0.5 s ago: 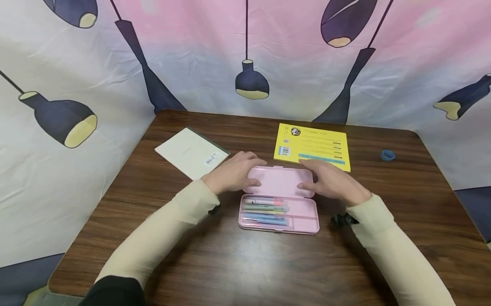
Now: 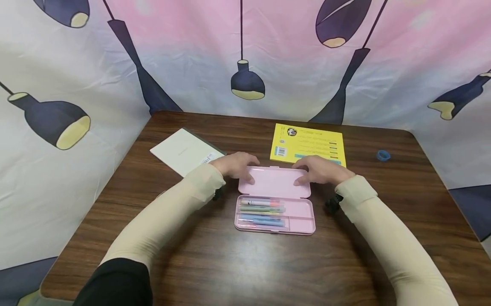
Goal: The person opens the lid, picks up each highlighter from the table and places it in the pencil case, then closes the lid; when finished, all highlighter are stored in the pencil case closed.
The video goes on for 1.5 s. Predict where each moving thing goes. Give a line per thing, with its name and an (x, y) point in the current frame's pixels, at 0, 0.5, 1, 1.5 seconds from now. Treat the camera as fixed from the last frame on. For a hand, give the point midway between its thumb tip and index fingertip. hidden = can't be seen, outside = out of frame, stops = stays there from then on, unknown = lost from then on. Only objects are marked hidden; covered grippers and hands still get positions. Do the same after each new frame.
pink pencil case: (275, 201) (274, 199) (273, 212) (274, 213)
left hand: (251, 173) (252, 172) (255, 199) (248, 218)
right hand: (288, 178) (291, 175) (288, 205) (289, 222)

